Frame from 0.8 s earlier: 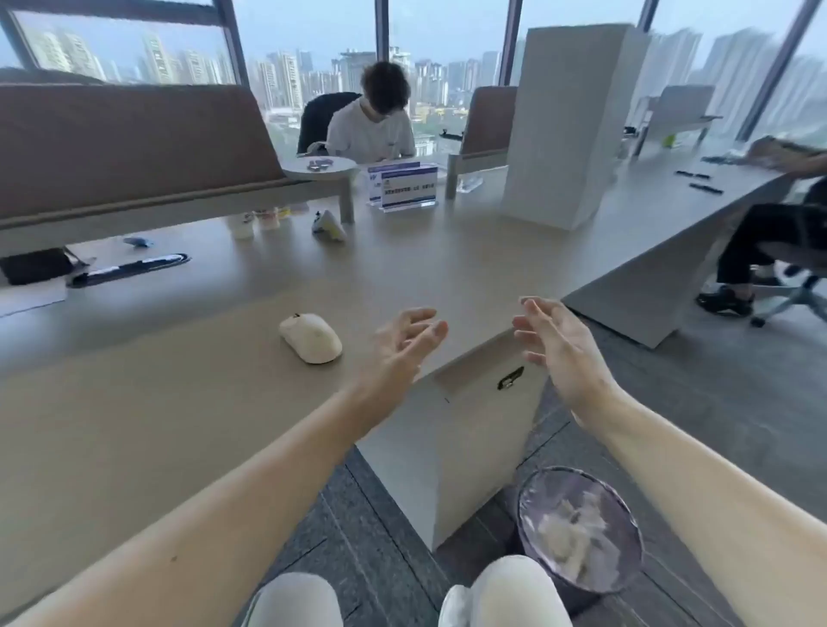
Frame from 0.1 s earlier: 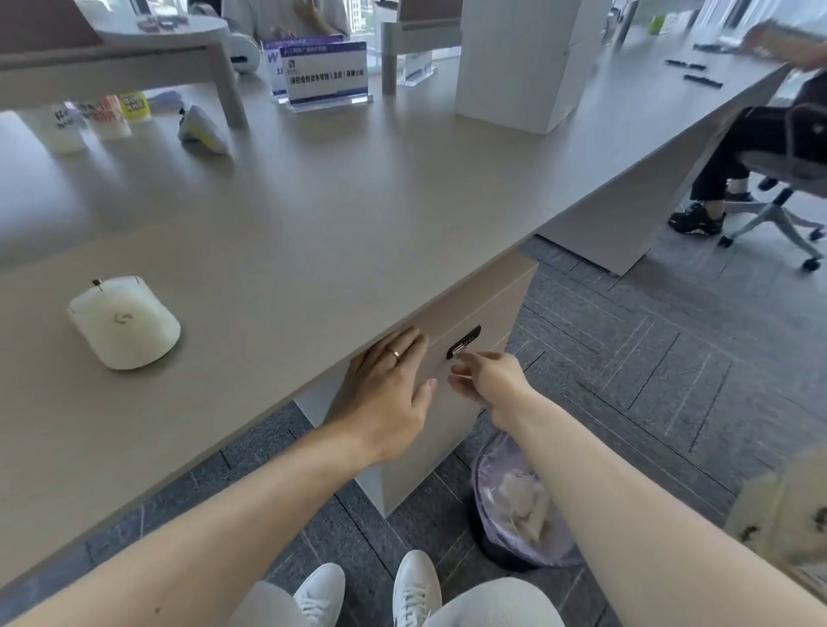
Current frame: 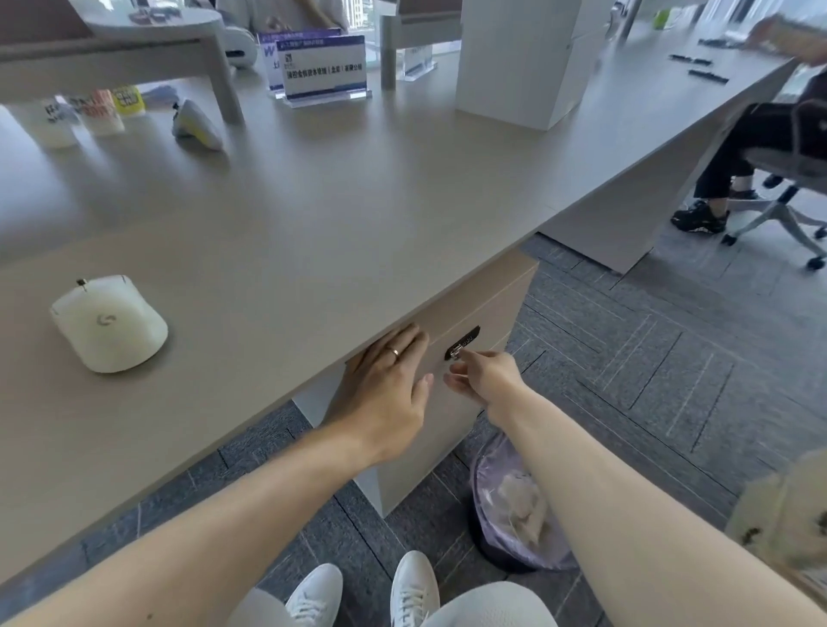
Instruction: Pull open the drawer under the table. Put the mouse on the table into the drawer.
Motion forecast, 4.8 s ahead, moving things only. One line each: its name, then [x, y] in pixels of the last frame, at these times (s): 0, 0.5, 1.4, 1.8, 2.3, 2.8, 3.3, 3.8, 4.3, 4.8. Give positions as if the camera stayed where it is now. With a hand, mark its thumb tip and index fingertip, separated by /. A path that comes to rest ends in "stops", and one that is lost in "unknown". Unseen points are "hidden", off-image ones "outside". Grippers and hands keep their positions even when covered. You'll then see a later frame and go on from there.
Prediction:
white computer mouse: [110, 324] [110, 324] [110, 324] [110, 324] [110, 324] [110, 324] [110, 324] [85, 312] [301, 257] [597, 361]
light wooden drawer: [465, 344] [468, 350] [533, 443] [538, 445] [534, 441] [537, 448] stops
left hand: [429, 368]/[424, 323] [425, 359]/[426, 327] [438, 375]/[428, 332] [436, 375]/[428, 331] [435, 375]/[428, 331] [459, 362]/[460, 312] [11, 293]/[8, 247] outside [34, 369]/[6, 312] [413, 437]/[421, 362]
right hand: [458, 353]/[456, 363] [466, 354]/[463, 360] [688, 529]/[668, 545] [704, 539]/[687, 555] [708, 541]/[690, 557] [610, 401]/[634, 359] [198, 299]/[247, 255] [21, 348]/[80, 263] [280, 288]/[307, 220] [577, 381]/[613, 328]

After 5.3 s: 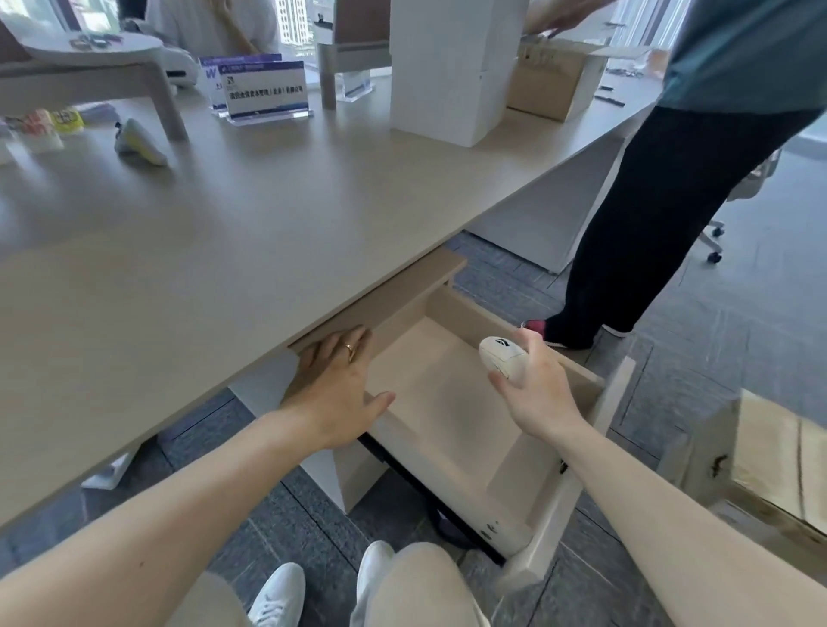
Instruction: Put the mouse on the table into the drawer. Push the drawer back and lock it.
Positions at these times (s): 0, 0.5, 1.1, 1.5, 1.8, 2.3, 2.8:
white computer mouse: [504, 359] [462, 366] [455, 375] [465, 385] [465, 385] [465, 385] hidden
light wooden drawer: [472, 420] [472, 420] [472, 420] [472, 420] [473, 416] [463, 395] [423, 356]
left hand: [393, 386]/[369, 324] [388, 385]/[367, 321] [384, 388]/[366, 328] [385, 387]/[367, 325] [385, 382]/[365, 319] [389, 378]/[365, 317] [382, 365]/[364, 316]
right hand: [491, 374]/[518, 332] [467, 390]/[475, 350] [457, 397]/[464, 356] [483, 364]/[510, 327] [595, 397]/[617, 402] [551, 378]/[551, 369] [462, 324]/[469, 316]

